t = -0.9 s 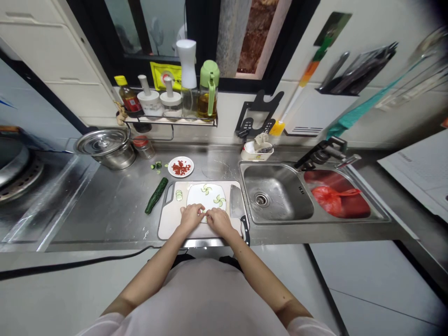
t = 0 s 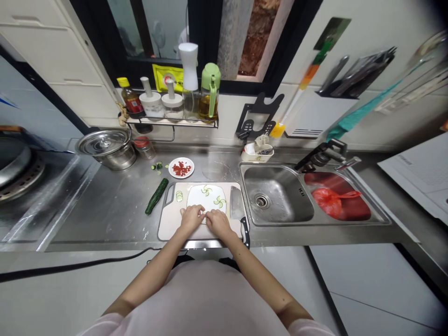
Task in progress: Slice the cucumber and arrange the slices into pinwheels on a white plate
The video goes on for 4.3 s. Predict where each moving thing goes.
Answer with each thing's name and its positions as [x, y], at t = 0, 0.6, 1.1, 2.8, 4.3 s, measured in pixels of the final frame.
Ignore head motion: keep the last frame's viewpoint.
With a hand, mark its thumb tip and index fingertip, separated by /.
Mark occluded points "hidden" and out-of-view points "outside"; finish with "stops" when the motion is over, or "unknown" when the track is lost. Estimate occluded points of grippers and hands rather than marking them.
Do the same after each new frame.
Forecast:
thin cucumber slice: [179, 197] [179, 197] [179, 197] [186, 196] [205, 195]
left hand: [203, 214]/[204, 212] [203, 213]/[204, 211] [197, 208]/[198, 205] [187, 194]/[183, 195] [204, 197]/[204, 195]
right hand: [209, 217]/[207, 218] [208, 216]/[207, 218] [208, 216]/[206, 217] [209, 205]/[206, 205] [207, 194]/[208, 196]

